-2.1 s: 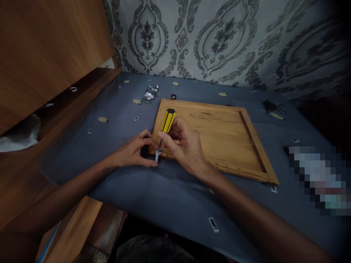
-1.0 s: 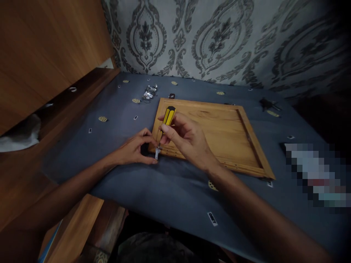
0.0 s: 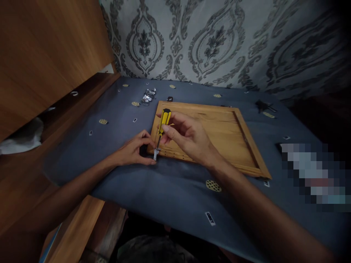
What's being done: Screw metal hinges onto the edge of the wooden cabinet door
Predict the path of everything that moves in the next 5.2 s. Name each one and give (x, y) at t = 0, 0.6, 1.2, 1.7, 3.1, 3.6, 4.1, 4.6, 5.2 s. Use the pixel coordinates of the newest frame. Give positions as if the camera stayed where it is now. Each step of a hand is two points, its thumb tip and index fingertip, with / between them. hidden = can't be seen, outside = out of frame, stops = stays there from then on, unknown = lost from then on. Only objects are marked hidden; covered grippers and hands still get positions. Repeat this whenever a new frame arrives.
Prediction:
yellow and black screwdriver: (163, 126) (165, 126) (173, 123) (168, 127) (178, 122) (171, 126) (167, 129) (169, 128) (184, 123)
right hand: (157, 128)/(164, 128) (158, 129)/(162, 128) (161, 123)/(177, 125) (158, 127)/(171, 128) (164, 119)/(176, 122) (158, 126)/(173, 129) (156, 135)/(164, 136) (156, 129)/(167, 133) (176, 116)/(181, 124)

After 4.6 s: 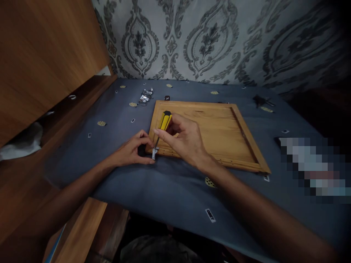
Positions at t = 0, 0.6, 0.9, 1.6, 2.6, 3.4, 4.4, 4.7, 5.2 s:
yellow and black screwdriver: (163, 126) (180, 122) (178, 125) stops
right hand: (152, 128)/(163, 132) (173, 115)/(178, 123) (178, 123)/(182, 114) (133, 111)/(136, 107) (143, 115)/(143, 117) (160, 150)/(159, 154) (157, 152)/(158, 155) (155, 148)/(159, 155) (171, 146)/(167, 150)

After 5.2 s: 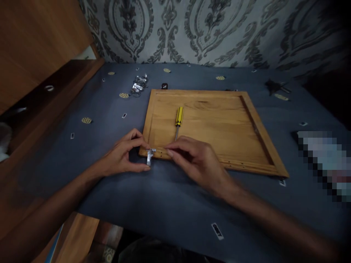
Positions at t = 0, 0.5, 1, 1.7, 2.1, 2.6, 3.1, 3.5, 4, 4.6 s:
right hand: (170, 150)/(165, 154) (162, 158)/(153, 156) (155, 153)/(150, 154) (153, 151)/(149, 155) (153, 153)/(149, 153) (159, 162)/(152, 161) (159, 162)/(153, 159) (157, 162)/(154, 161) stops

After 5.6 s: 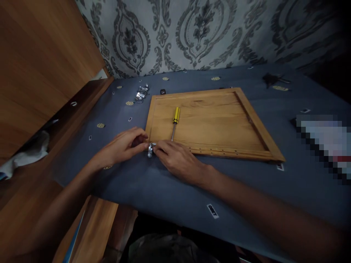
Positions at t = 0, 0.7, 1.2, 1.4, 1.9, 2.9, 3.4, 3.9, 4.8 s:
left hand: (150, 144)/(147, 143) (153, 158)/(151, 145) stops
right hand: (157, 153)/(155, 155) (157, 154)/(154, 154) (156, 145)/(153, 148) (155, 146)/(151, 148) (152, 145)/(149, 148) (156, 145)/(154, 148) (154, 146)/(150, 149) (153, 146)/(148, 149) (156, 154)/(151, 153)

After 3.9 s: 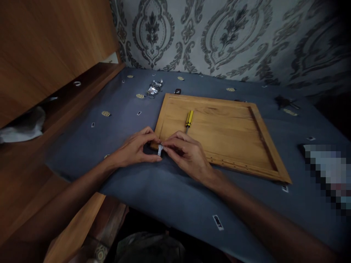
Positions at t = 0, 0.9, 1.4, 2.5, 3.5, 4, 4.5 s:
left hand: (162, 160)/(159, 147) (161, 159)/(158, 147) (156, 156)/(154, 144) (148, 160)/(160, 155) (162, 160)/(161, 145) stops
right hand: (166, 147)/(160, 148) (166, 155)/(160, 153) (165, 155)/(160, 155) (165, 154)/(163, 156) (165, 154)/(163, 157) (165, 155)/(164, 158) (191, 125)/(183, 125)

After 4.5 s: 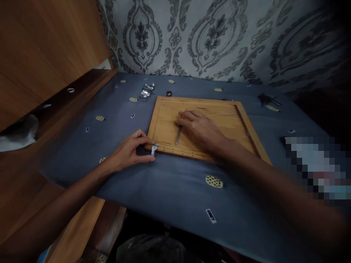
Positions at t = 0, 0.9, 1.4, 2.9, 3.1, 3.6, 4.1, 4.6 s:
yellow and black screwdriver: (180, 126) (176, 166) (196, 160) (201, 157) stops
left hand: (156, 158)/(156, 145) (156, 158)/(156, 144) (155, 159)/(156, 144) (142, 154)/(151, 154) (139, 152)/(146, 156) (151, 163)/(154, 142) (154, 159)/(156, 144) (153, 157)/(153, 148)
right hand: (182, 125)/(175, 125) (175, 167)/(176, 167) (195, 163)/(190, 159) (165, 155)/(152, 149) (167, 155)/(152, 150) (166, 155)/(153, 150) (166, 153)/(154, 149) (164, 158)/(154, 153)

